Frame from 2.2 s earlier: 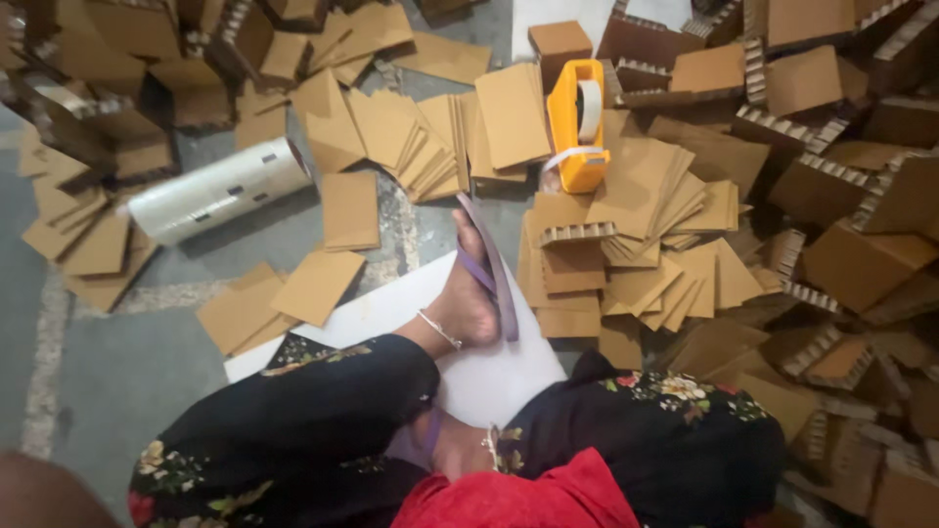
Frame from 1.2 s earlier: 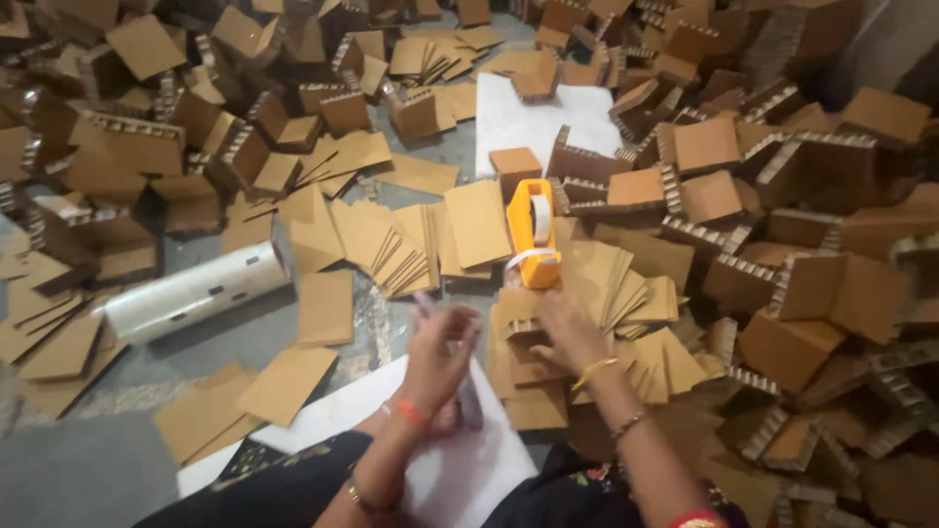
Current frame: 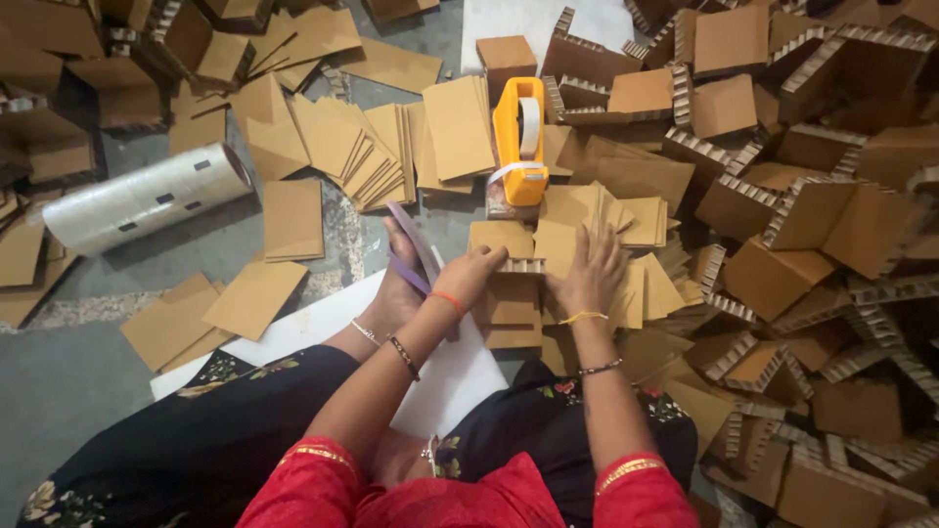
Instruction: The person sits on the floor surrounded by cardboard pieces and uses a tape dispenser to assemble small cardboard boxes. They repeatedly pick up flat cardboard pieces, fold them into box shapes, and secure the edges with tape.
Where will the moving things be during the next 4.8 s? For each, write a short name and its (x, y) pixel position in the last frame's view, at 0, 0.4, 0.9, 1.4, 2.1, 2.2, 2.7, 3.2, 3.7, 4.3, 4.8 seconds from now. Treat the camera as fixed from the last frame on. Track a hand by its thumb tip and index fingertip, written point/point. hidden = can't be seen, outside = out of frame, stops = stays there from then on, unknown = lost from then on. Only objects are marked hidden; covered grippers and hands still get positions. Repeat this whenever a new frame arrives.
L-shaped honeycomb cardboard piece: (514, 289) (516, 291) (515, 285) (522, 287) (513, 295) (512, 294) (520, 300) (603, 246) (566, 76) (524, 347) (511, 363)
flat tan cardboard sheet: (569, 232) (600, 214) (637, 233) hidden hidden hidden hidden hidden hidden hidden hidden
left hand: (486, 268)/(499, 259) (485, 271)/(498, 257) (488, 278)/(499, 261) (491, 294)/(505, 266) (488, 282)/(498, 268) (488, 282)/(500, 265) (502, 306)/(517, 261) (571, 249)/(614, 172) (546, 102)/(554, 58) (511, 354)/(504, 328) (485, 349)/(494, 320)
right hand: (545, 272)/(585, 222) (596, 240)/(648, 209) (632, 275)/(641, 252) (527, 301)/(550, 261) (515, 288)/(524, 266) (518, 282)/(525, 265) (531, 305)/(528, 276) (629, 228)/(605, 195) (571, 121)/(572, 99) (531, 355)/(533, 324) (533, 353)/(528, 329)

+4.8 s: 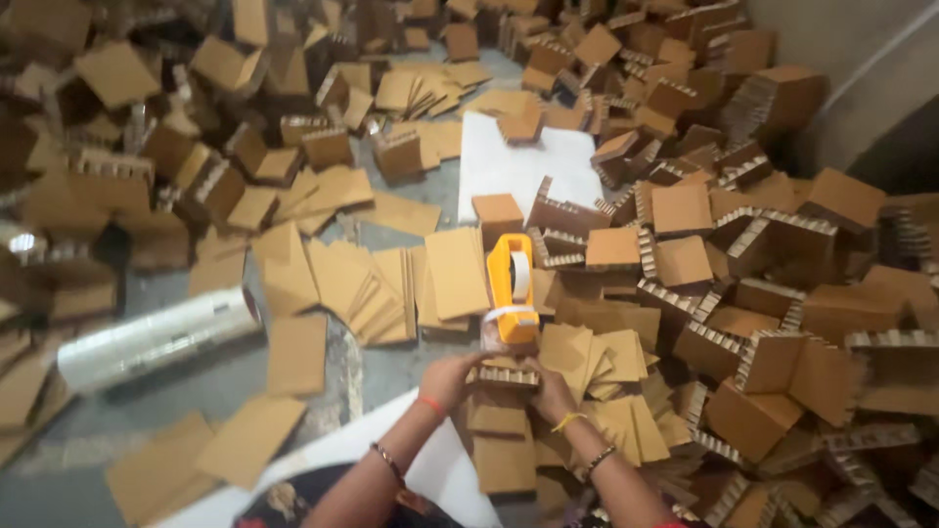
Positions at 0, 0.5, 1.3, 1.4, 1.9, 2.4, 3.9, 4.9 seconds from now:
L-shaped honeycomb cardboard piece: (503, 396) (504, 284) (514, 286) (511, 286) (507, 279) (509, 276) (513, 264) (509, 279)
left hand: (478, 380)/(490, 351) (477, 262)/(484, 255) (487, 265)/(498, 253) (485, 266)/(497, 255) (480, 259)/(496, 242) (483, 251)/(497, 243) (479, 263)/(463, 212) (486, 255)/(505, 244)
right hand: (525, 387)/(522, 363) (544, 260)/(547, 241) (523, 222)/(532, 200) (517, 222)/(528, 201) (534, 211)/(526, 223) (516, 272)/(537, 254) (532, 259)/(540, 237) (523, 279)/(541, 277)

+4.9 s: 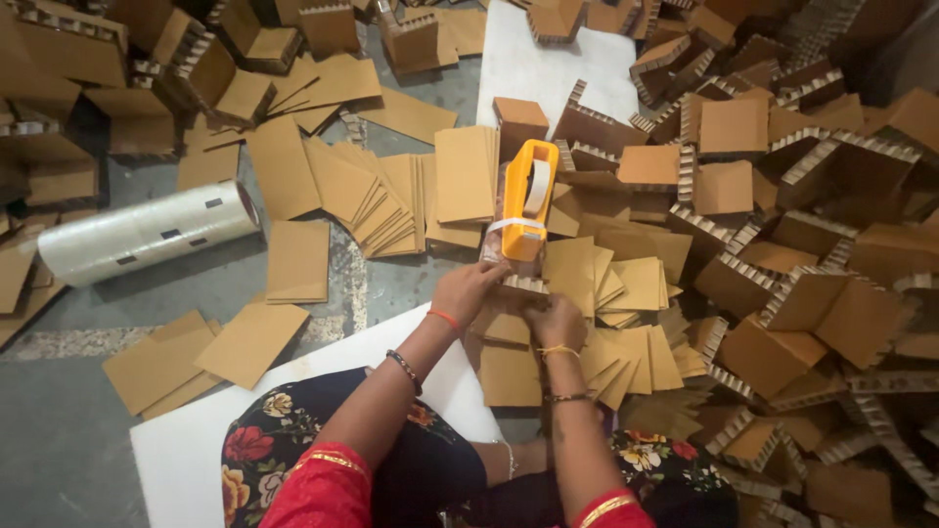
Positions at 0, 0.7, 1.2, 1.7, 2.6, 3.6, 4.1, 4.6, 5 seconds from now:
L-shaped honeycomb cardboard piece: (512, 305) (529, 315) (515, 308) (516, 296) (515, 294) (557, 324) hidden hidden hidden
L-shaped honeycomb cardboard piece: (717, 188) (717, 188) (717, 188) (717, 188) (717, 188) (717, 188) (704, 180) (700, 217) (507, 383)
left hand: (490, 282)/(508, 271) (505, 303)/(526, 291) (510, 302)/(529, 268) (491, 294)/(502, 261) (491, 295)/(498, 263) (512, 308)/(530, 293) (467, 307)/(470, 293) (485, 326)/(477, 273) (480, 320)/(486, 286)
right hand: (525, 304)/(543, 301) (540, 288)/(537, 288) (518, 305)/(527, 279) (529, 211)/(532, 219) (526, 245)/(526, 259) (584, 308)/(578, 303) (675, 195)/(687, 174) (684, 281)/(700, 273) (530, 387)/(532, 361)

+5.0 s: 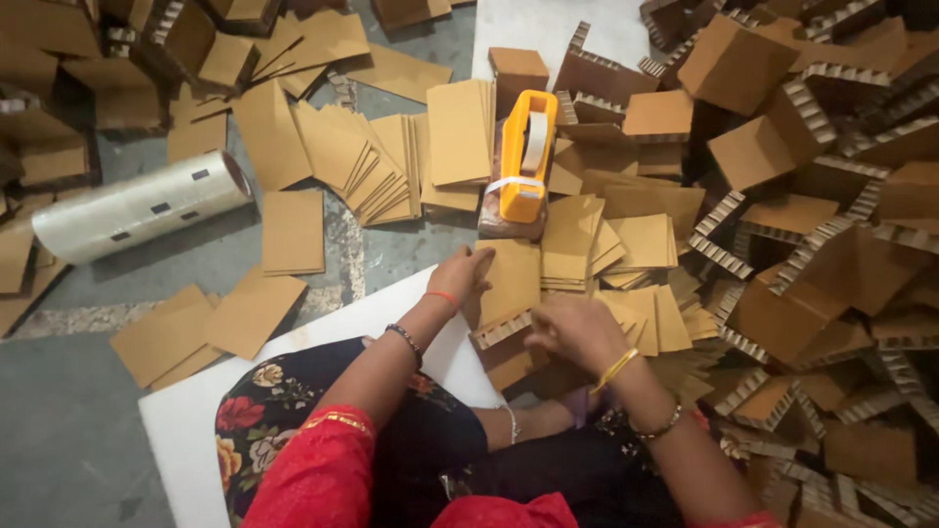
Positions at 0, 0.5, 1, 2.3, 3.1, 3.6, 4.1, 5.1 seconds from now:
L-shaped honeycomb cardboard piece: (514, 349) (514, 344) (505, 335) (517, 310) stops
flat tan cardboard sheet: (571, 236) (571, 236) (571, 236) (609, 286) hidden hidden hidden hidden
left hand: (485, 287)/(490, 252) (488, 289)/(493, 256) (514, 301)/(504, 298) (500, 283)/(510, 279) (512, 296)/(515, 279) (424, 285)/(445, 262) (338, 387)/(361, 378) (525, 429)/(554, 417)
right hand: (536, 352)/(538, 326) (533, 324)/(526, 311) (524, 322)/(519, 270) (657, 253)/(653, 233) (519, 303)/(530, 281) (544, 290)/(537, 277) stops

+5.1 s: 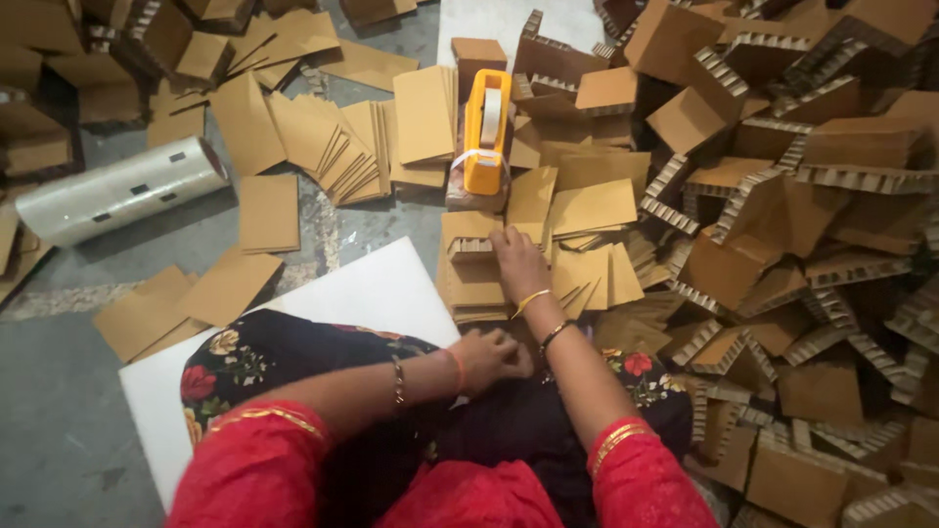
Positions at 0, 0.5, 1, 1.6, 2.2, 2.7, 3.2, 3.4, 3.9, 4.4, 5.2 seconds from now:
L-shaped honeycomb cardboard piece: (475, 268) (474, 266) (470, 251) (475, 248) (480, 249) (491, 225) (483, 213) (475, 214) (467, 246) stops
left hand: (489, 385)/(518, 374) (459, 247)/(469, 227) (450, 218)/(460, 215) (452, 215)/(465, 211) (457, 224)/(468, 218) (455, 220)/(466, 200) (461, 241)/(432, 197) (452, 252)/(414, 165) (450, 219)/(460, 211) (455, 213)/(461, 210) (455, 213)/(462, 210)
right hand: (502, 252)/(494, 239) (502, 250)/(493, 236) (492, 145)/(500, 152) (483, 243)/(497, 254) (490, 208)/(491, 215) (522, 230)/(520, 215) (503, 226)/(524, 209) (499, 220)/(520, 194) (485, 212)/(490, 194) (494, 233)/(492, 247) (490, 190)/(494, 206)

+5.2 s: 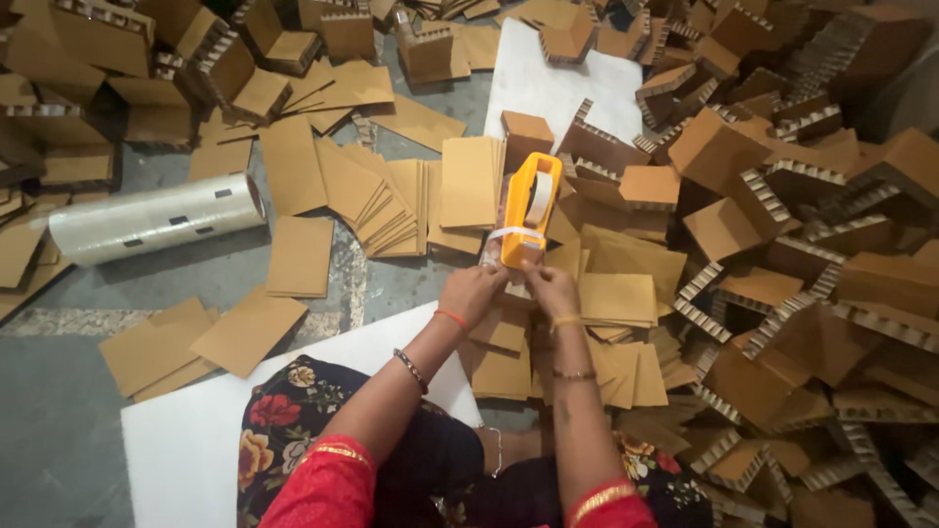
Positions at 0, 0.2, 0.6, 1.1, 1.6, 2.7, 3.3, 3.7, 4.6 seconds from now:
L-shaped honeycomb cardboard piece: (503, 315) (506, 311) (516, 313) (522, 315) (509, 306) (513, 301) (537, 323) (413, 216) hidden
L-shaped honeycomb cardboard piece: (704, 302) (704, 302) (704, 302) (704, 302) (704, 302) (704, 302) (704, 302) (704, 302) (501, 358)
left hand: (493, 285)/(500, 282) (494, 284)/(504, 276) (502, 295)/(513, 285) (511, 303)/(532, 285) (499, 300)/(498, 272) (493, 297)/(505, 263) (515, 319)/(534, 303) (405, 220)/(405, 184) (466, 313)/(474, 276)
right hand: (526, 265)/(526, 279) (521, 260)/(523, 265) (525, 281)/(522, 278) (539, 309)/(541, 292) (554, 260)/(544, 257) (524, 265)/(529, 268) (549, 308)/(543, 302) (643, 312)/(648, 298) (532, 367)/(526, 360)

